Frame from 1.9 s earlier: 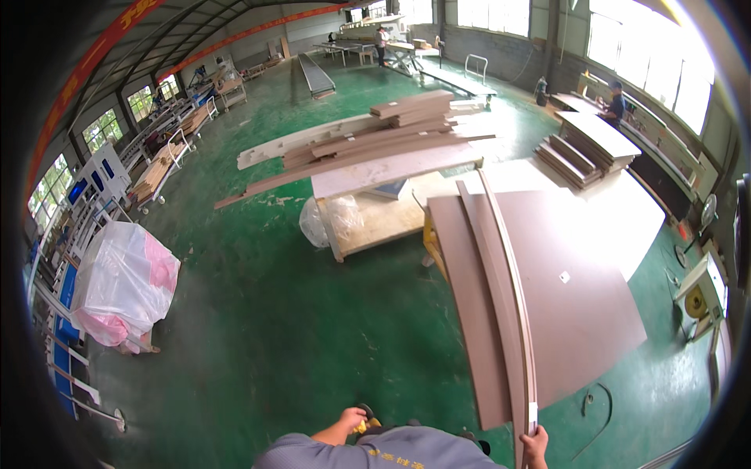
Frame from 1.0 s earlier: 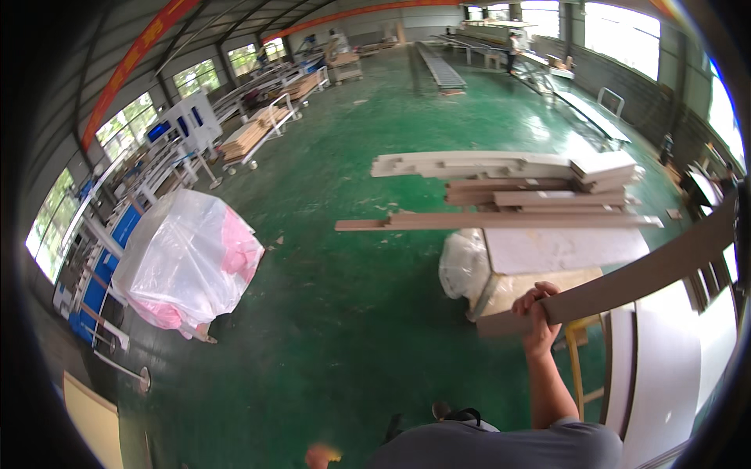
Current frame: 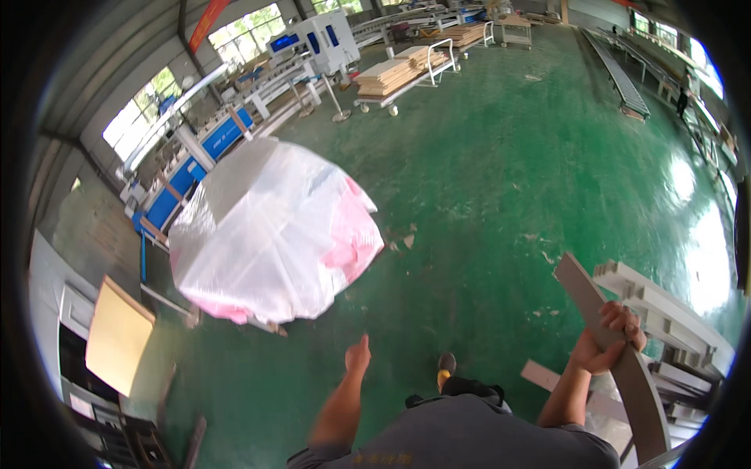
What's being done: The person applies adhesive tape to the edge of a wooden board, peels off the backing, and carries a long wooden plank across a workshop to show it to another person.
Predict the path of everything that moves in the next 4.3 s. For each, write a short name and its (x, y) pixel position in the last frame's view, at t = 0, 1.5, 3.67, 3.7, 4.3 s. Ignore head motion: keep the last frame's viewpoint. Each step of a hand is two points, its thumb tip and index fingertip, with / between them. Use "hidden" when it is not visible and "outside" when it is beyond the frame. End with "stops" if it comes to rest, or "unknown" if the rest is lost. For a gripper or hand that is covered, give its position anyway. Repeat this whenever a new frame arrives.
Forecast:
long narrow grooved wooden plank with white label: (634, 381) (623, 95) (702, 107) (702, 108) (710, 116)
left hand: (368, 347)/(365, 350) (509, 165)/(504, 166) (652, 132)/(649, 133) (654, 132)/(650, 133) (692, 83)/(691, 78)
right hand: (620, 345)/(631, 332) (615, 94)/(619, 95) (701, 108)/(702, 109) (701, 109)/(703, 110) (710, 117)/(711, 117)

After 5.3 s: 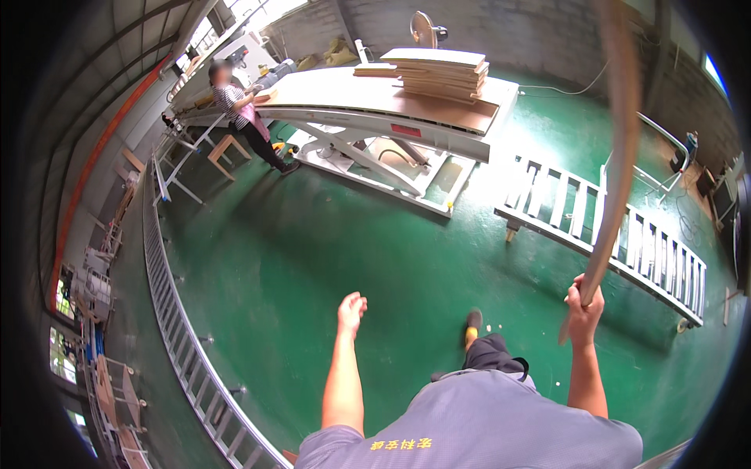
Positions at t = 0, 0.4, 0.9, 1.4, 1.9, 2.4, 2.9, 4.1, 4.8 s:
long narrow grooved wooden plank with white label: (622, 164) (466, 82) (425, 82) (429, 76) (433, 66) (389, 80) (307, 137) (171, 243) (133, 244)
left hand: (360, 303)/(360, 297) (380, 295)/(380, 294) (358, 212)/(360, 212) (387, 77)/(385, 83) (400, 65)/(403, 69) (381, 74)/(379, 76) (312, 127)/(310, 130) (167, 271)/(172, 267) (125, 259)/(127, 259)
right hand: (574, 288)/(576, 282) (533, 182)/(535, 172) (512, 113)/(508, 106) (512, 86)/(507, 80) (514, 87)/(509, 81) (501, 108)/(498, 103) (425, 147)/(424, 150) (196, 188)/(197, 188) (159, 210)/(160, 210)

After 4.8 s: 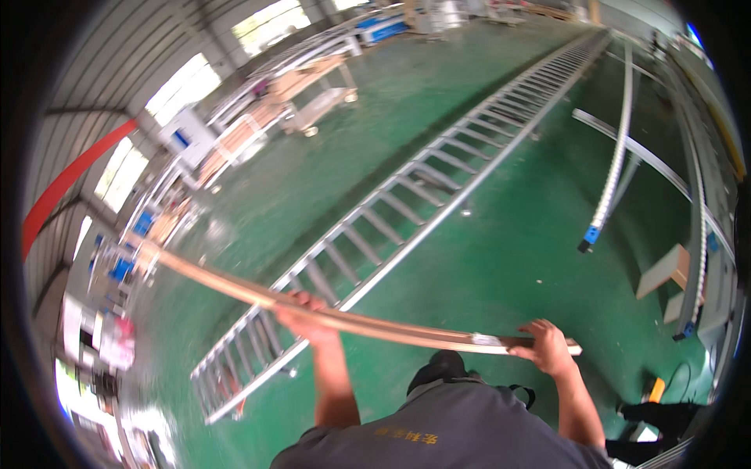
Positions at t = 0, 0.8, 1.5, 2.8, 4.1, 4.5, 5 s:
long narrow grooved wooden plank with white label: (334, 319) (450, 88) (505, 53) (568, 37) (584, 30) (589, 31) (594, 26)
left hand: (274, 309)/(292, 298) (387, 70)/(398, 73) (460, 28)/(464, 33) (557, 34)/(558, 37) (575, 29)/(575, 30) (574, 33)/(576, 35) (587, 26)/(588, 27)
right hand: (509, 352)/(522, 330) (612, 199)/(629, 201) (629, 131)/(637, 136) (622, 61)/(620, 63) (621, 43)/(619, 44) (615, 33)/(616, 34) (624, 35)/(624, 36)

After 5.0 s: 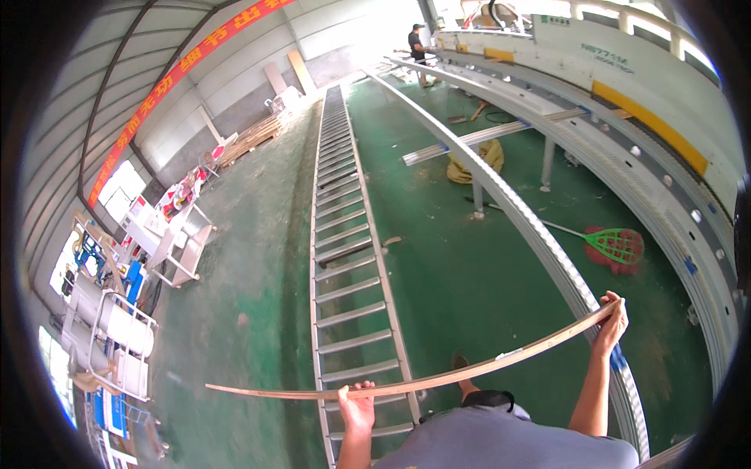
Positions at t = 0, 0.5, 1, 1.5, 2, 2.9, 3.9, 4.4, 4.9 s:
long narrow grooved wooden plank with white label: (393, 389) (357, 261) (342, 168) (341, 133) (343, 114) (347, 95) (347, 88) (348, 80) (359, 73)
left hand: (343, 388)/(354, 390) (317, 305)/(327, 305) (321, 187)/(326, 189) (325, 149)/(326, 151) (329, 123)/(332, 125) (332, 108)/(335, 109) (328, 92)/(330, 93) (330, 84)/(331, 84) (341, 77)/(343, 77)
right hand: (621, 298)/(607, 294) (454, 167)/(457, 168) (452, 122)/(448, 129) (412, 104)/(415, 103) (406, 92)/(409, 92) (386, 76)/(388, 76) (374, 73)/(377, 72) (373, 79)/(376, 80) (373, 78)/(374, 81)

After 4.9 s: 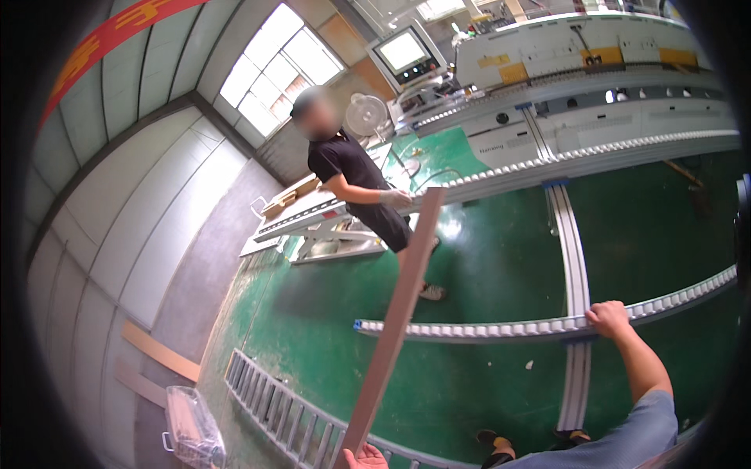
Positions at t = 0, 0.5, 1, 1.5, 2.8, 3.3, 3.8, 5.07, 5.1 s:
long narrow grooved wooden plank with white label: (387, 349) (337, 358) (317, 315) (302, 289) (288, 278) (292, 277) (288, 281) (300, 268) (300, 268)
left hand: (345, 453)/(352, 443) (282, 400)/(282, 389) (261, 348)/(265, 342) (267, 330)/(273, 324) (257, 302)/(259, 296) (257, 294)/(259, 289) (256, 296)/(258, 290) (276, 279)/(280, 277) (277, 278)/(280, 277)
right hand: (588, 312)/(598, 318) (550, 307)/(555, 307) (485, 277)/(487, 256) (350, 246)/(336, 224) (326, 242)/(328, 242) (327, 251)/(331, 251) (325, 257)/(329, 258) (369, 257)/(366, 236) (369, 257)/(367, 237)

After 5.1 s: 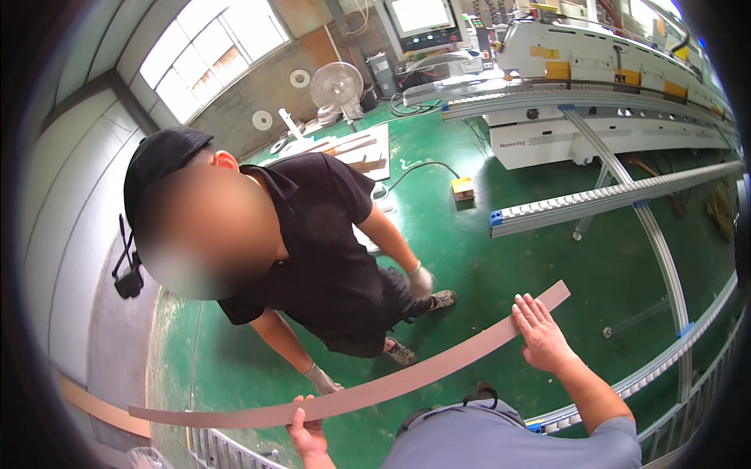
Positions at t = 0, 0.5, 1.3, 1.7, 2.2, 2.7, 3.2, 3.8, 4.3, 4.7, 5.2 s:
long narrow grooved wooden plank with white label: (370, 393) (361, 386) (311, 409) (279, 412) (340, 429) (341, 428) (343, 427) (349, 429) (350, 431) (345, 428) (339, 424)
left hand: (299, 411)/(296, 398) (274, 401)/(278, 391) (265, 421)/(273, 404) (276, 421)/(280, 405) (204, 453)/(211, 445) (202, 452)/(209, 444) (202, 452)/(209, 445) (204, 448)/(209, 439) (202, 445)/(208, 437) (200, 442)/(205, 434) (195, 441)/(207, 428)
right hand: (532, 338)/(525, 304) (505, 347)/(495, 305) (548, 316)/(537, 302) (497, 350)/(475, 334) (516, 341)/(494, 313) (515, 340)/(494, 311) (516, 346)/(489, 316) (446, 421)/(423, 414) (458, 426)/(481, 413) (474, 400)/(486, 399) (473, 381)/(470, 367)

